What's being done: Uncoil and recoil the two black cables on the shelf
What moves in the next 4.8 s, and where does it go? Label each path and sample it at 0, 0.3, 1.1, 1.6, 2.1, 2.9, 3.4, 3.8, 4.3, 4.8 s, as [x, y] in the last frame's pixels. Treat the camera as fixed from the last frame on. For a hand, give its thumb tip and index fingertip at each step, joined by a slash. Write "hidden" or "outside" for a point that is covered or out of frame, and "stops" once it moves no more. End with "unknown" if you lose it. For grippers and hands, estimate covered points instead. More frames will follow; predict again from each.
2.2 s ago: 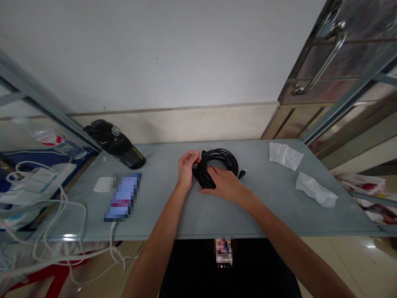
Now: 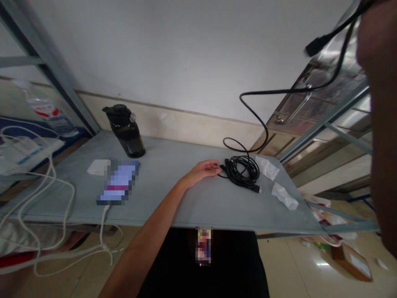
black HDMI cable: [264, 128] [239, 132] [240, 148] [242, 153] [195, 160] [187, 160] [186, 162] [186, 164] stops
left hand: [220, 172]/[221, 164] [208, 158]/[206, 154] [183, 145]/[175, 134] [166, 153]/[159, 134] [185, 153]/[180, 145] [185, 155]/[178, 149] [183, 156]/[182, 150] [185, 157]/[183, 151] [189, 159]/[186, 153] [183, 161]/[186, 153]

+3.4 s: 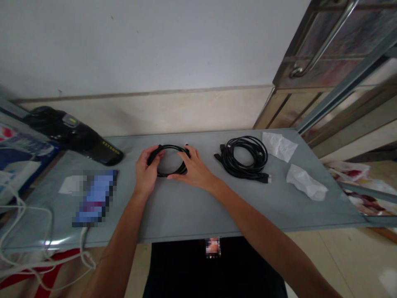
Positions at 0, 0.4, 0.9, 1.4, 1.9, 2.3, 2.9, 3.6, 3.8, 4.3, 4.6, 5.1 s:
black HDMI cable: [244, 156] [244, 156] [244, 156] [244, 156] [244, 156] [244, 156] [249, 153] [249, 152] [250, 152] [299, 128] [283, 138] hidden
left hand: [161, 155]/[159, 148] [164, 156]/[161, 148] [169, 158]/[165, 150] [164, 161]/[167, 150] [157, 158]/[158, 151] [149, 152]/[150, 149] [164, 160]/[162, 155] [177, 166]/[175, 163] [176, 166]/[174, 161] [176, 166]/[174, 160] [176, 167]/[174, 161] [195, 191]/[193, 169]
right hand: [166, 181]/[175, 154] [172, 166]/[177, 150] [187, 162]/[177, 152] [183, 161]/[175, 153] [183, 160]/[178, 153] [213, 170]/[220, 150] [229, 169]/[254, 149] [241, 166]/[238, 166] [247, 163]/[241, 164] unknown

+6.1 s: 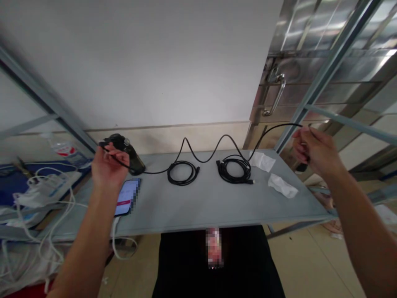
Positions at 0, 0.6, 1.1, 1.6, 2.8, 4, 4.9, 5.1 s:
black HDMI cable: [208, 157] [215, 152] [180, 167] [184, 168] [186, 172] [184, 169] stops
left hand: [102, 144]/[107, 144] [146, 162]/[147, 159] [166, 169]/[168, 169] unknown
right hand: [298, 126]/[294, 137] [270, 126]/[262, 128] [181, 179]/[174, 177] [186, 182]/[178, 178] [180, 194]/[184, 185] [212, 176]/[215, 166] [227, 176]/[231, 176] [228, 175]/[232, 176]

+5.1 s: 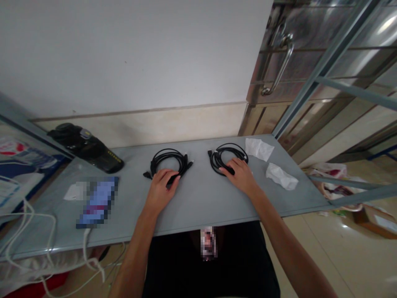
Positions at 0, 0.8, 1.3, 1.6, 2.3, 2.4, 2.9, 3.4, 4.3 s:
black HDMI cable: [230, 158] [229, 158] [233, 156] [238, 151] [229, 171] [206, 183] [187, 201] [193, 204] [199, 208]
left hand: [178, 177]/[179, 174] [177, 177]/[179, 174] [177, 177]/[178, 175] [176, 176]/[178, 175] [213, 213]/[207, 187] [218, 225]/[213, 193] [191, 203]/[199, 206] [181, 207]/[186, 196] [191, 235]/[197, 211]
right hand: [221, 169]/[225, 169] [220, 171]/[223, 168] [229, 162]/[230, 162] [244, 157]/[244, 159] [258, 170]/[248, 180] [231, 186]/[224, 192] [195, 219]/[191, 218] [210, 217]/[212, 204] [210, 221]/[208, 220]

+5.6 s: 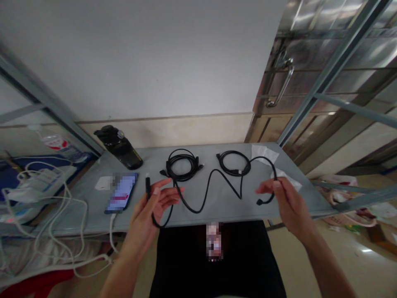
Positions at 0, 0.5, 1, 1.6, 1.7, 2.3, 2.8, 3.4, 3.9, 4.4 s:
black HDMI cable: [212, 184] [217, 191] [219, 202] [193, 201] [192, 201] [191, 176] [183, 154] [188, 154] [183, 156] [184, 157]
left hand: [163, 187]/[170, 181] [98, 170]/[109, 162] [151, 185]/[156, 179] [175, 196]/[187, 192] [177, 195]/[189, 192] [182, 163]/[187, 173] [170, 142]/[175, 149] [183, 148]/[181, 147] [175, 151]/[170, 146] [176, 154]/[171, 148]

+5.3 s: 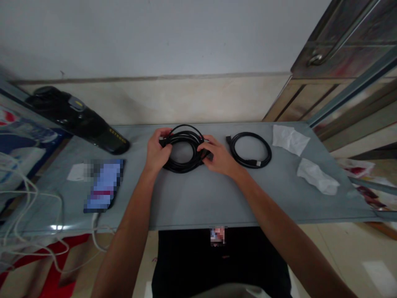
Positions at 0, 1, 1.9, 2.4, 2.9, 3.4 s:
left hand: [169, 146]/[172, 132] [171, 146]/[172, 134] [174, 140]/[175, 133] [205, 158]/[202, 150] [202, 157]/[200, 153] [203, 160]/[206, 161]
right hand: [206, 158]/[197, 152] [195, 157]/[196, 139] [194, 169]/[195, 139] [200, 160]/[196, 140] [230, 158]/[241, 146] [222, 166]/[230, 166]

